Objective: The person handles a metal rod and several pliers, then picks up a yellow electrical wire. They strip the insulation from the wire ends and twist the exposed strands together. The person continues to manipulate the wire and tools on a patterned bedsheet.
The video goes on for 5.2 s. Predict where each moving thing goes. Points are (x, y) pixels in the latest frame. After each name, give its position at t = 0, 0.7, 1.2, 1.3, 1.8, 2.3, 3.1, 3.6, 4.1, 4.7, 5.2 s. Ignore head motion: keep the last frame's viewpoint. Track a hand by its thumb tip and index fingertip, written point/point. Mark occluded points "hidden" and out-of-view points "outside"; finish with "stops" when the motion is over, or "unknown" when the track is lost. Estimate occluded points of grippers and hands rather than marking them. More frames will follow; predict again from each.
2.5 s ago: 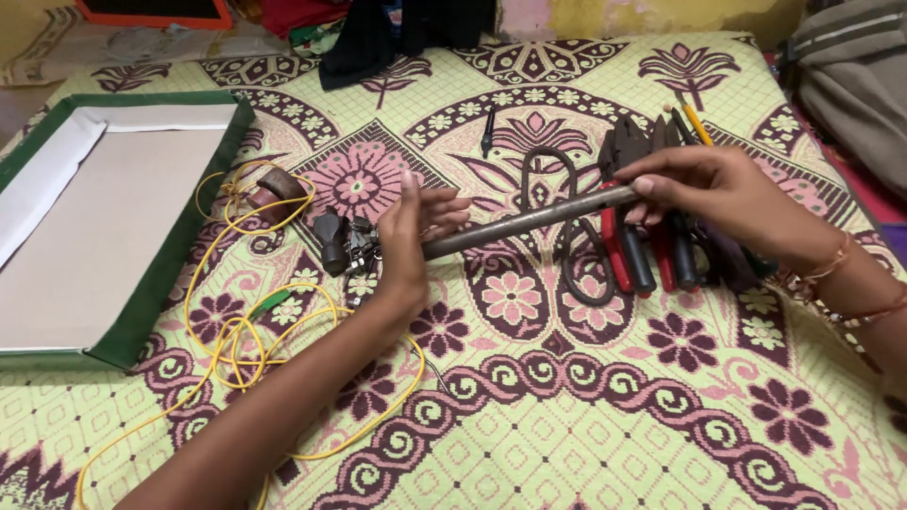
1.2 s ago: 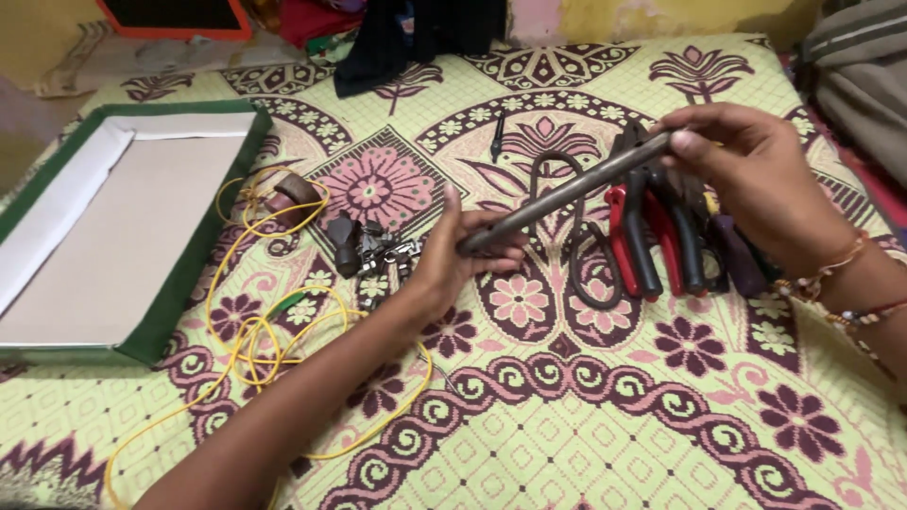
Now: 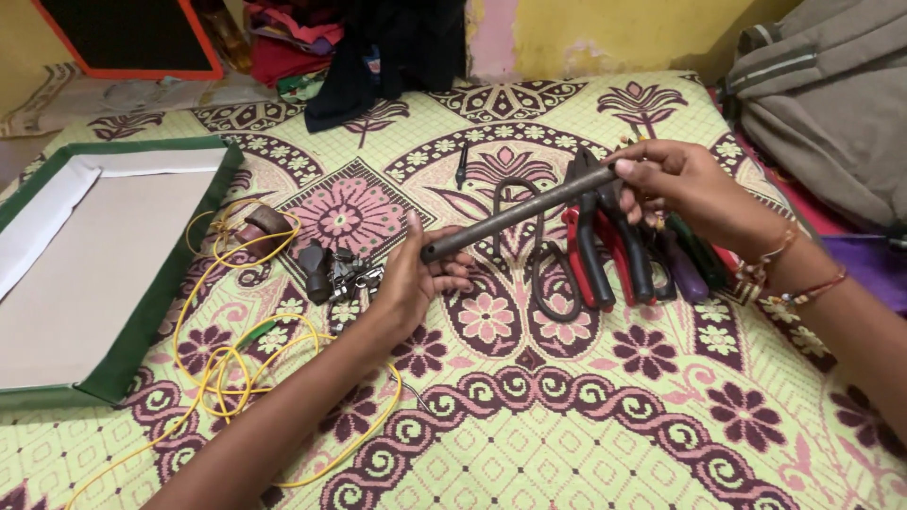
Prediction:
dark metal rod: (520, 213) (544, 211) (537, 200) (537, 201) (560, 199) (543, 207) (539, 212) (542, 208) (533, 215) (539, 216) (545, 195)
left hand: (409, 215)/(462, 234) (439, 232)/(461, 236) (431, 219)/(461, 235) (426, 214)/(459, 241) (447, 234)/(474, 251) (437, 237)/(460, 249) (433, 231)/(458, 244) (431, 223)/(464, 241) (435, 224)/(459, 247) (418, 226)/(456, 233) (457, 236)/(466, 236)
right hand: (627, 167)/(611, 173) (636, 166)/(645, 199) (637, 173)/(630, 179) (638, 165)/(634, 182) (649, 177)/(630, 158) (630, 192)/(613, 176) (629, 205)/(611, 179) (633, 179)/(614, 171) (640, 182)/(620, 164) (626, 172)/(626, 206) (661, 129)/(639, 153)

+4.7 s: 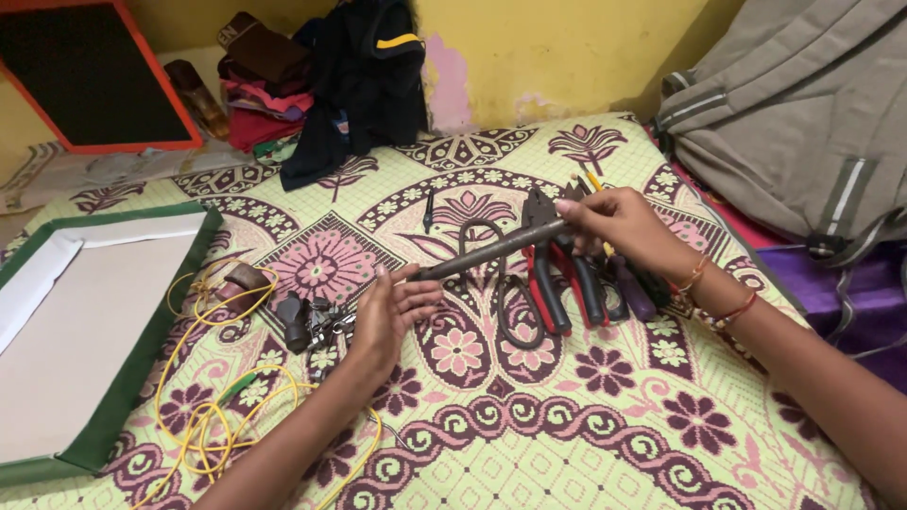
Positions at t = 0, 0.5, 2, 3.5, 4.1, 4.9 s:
dark metal rod: (493, 251) (498, 231) (450, 313) (546, 246) (502, 269) (476, 275)
left hand: (381, 268)/(419, 271) (419, 275)/(429, 274) (411, 273)/(427, 284) (475, 316)/(497, 296) (427, 292)/(441, 290) (484, 367)/(485, 311)
right hand: (565, 207)/(571, 237) (592, 168)/(577, 189) (497, 366)/(462, 323) (567, 204)/(567, 212) (502, 190)/(504, 173) (461, 231)/(456, 207)

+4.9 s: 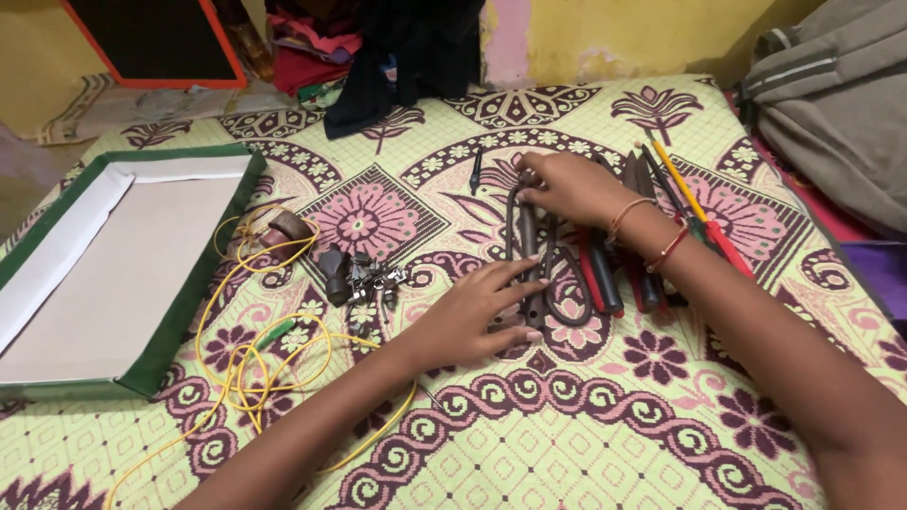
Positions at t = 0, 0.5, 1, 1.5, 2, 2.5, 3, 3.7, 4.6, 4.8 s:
left hand: (540, 339)/(543, 282) (538, 337)/(545, 292) (536, 335)/(540, 283) (533, 334)/(543, 289) (530, 327)/(529, 251) (518, 305)/(513, 248) (529, 251)/(515, 209) (547, 258)/(513, 221) (470, 170)/(456, 155) (469, 207)/(462, 201)
right hand: (521, 195)/(517, 170) (512, 209)/(507, 161) (505, 214)/(513, 178) (504, 220)/(507, 181) (549, 202)/(534, 168) (677, 170)/(689, 173) (711, 185)/(699, 171) (702, 200)/(698, 180) (533, 202)/(534, 169) (496, 186)/(485, 173)

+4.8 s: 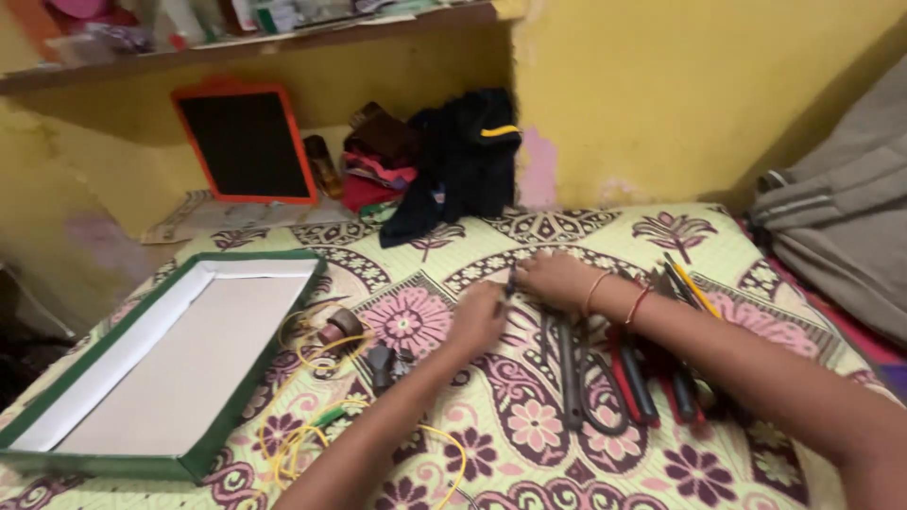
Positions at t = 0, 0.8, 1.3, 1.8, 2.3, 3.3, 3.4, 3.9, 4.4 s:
small black hinged divider: (510, 283) (542, 288) (597, 406) (599, 407) (601, 407) (581, 411) (582, 409) (559, 405) (575, 396)
left hand: (506, 306)/(500, 299) (528, 300)/(532, 288) (564, 395)/(565, 415) (571, 422)/(590, 425) (576, 429)/(582, 439) (565, 414)/(565, 424) (564, 412)/(568, 420) (548, 384)/(550, 402) (535, 375)/(536, 392)
right hand: (532, 289)/(522, 277) (557, 299)/(559, 287) (614, 428)/(618, 406) (613, 413)/(608, 389) (606, 416)/(595, 397) (625, 404)/(629, 361) (618, 403)/(613, 375) (600, 421)/(585, 410) (619, 403)/(610, 400)

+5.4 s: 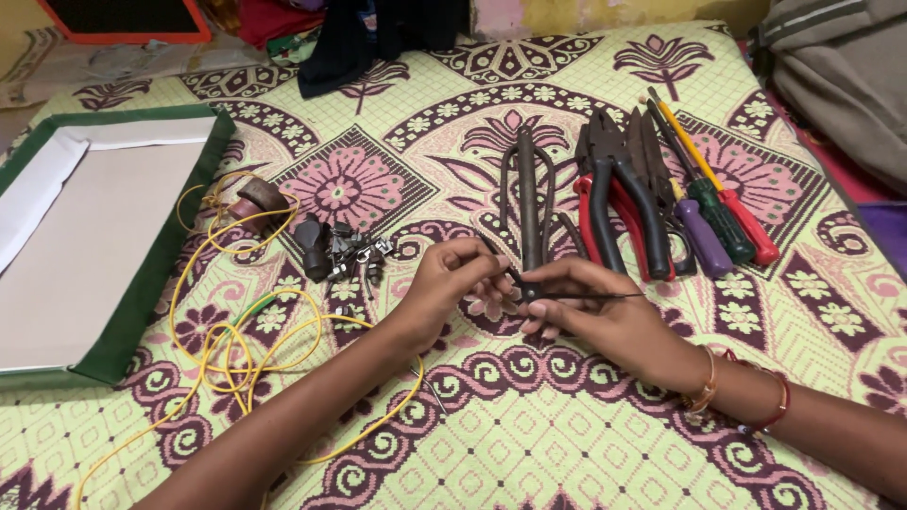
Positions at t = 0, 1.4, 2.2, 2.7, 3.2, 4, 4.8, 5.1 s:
small black hinged divider: (527, 290) (533, 279) (533, 281) (532, 281) (544, 267) (551, 259) (556, 248) (556, 249)
left hand: (500, 261)/(502, 274) (490, 257)/(497, 267) (486, 259)/(496, 266) (484, 260)/(494, 268) (492, 257)/(496, 274) (490, 239)/(503, 252) (488, 241)/(496, 266) (490, 240)/(498, 270)
right hand: (541, 308)/(521, 279) (545, 296)/(528, 271) (542, 304)/(522, 273) (543, 304)/(523, 267) (561, 284)/(576, 217) (575, 278)/(592, 250) (579, 267)/(605, 207) (576, 270)/(626, 179)

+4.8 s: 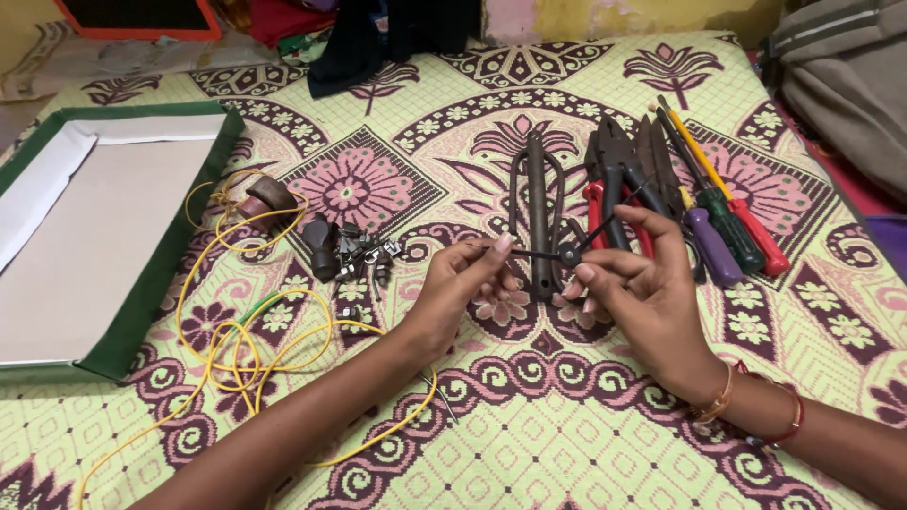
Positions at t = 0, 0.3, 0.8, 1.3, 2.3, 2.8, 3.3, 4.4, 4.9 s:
small black hinged divider: (570, 255) (569, 256) (569, 256) (551, 280) (535, 275) (525, 274) (518, 280) (513, 297) (512, 264)
left hand: (502, 245)/(508, 270) (504, 244)/(510, 275) (505, 244)/(522, 276) (503, 249)/(504, 277) (498, 246)/(505, 277) (501, 250)/(504, 281) (505, 254)/(527, 265) (510, 258)/(517, 288) (494, 242)/(496, 271)
right hand: (593, 274)/(620, 216) (589, 277)/(642, 189) (592, 279)/(651, 192) (567, 300)/(591, 211) (558, 310)/(542, 256) (558, 309)/(534, 269) (554, 320)/(527, 278) (534, 356)/(522, 315) (560, 314)/(532, 277)

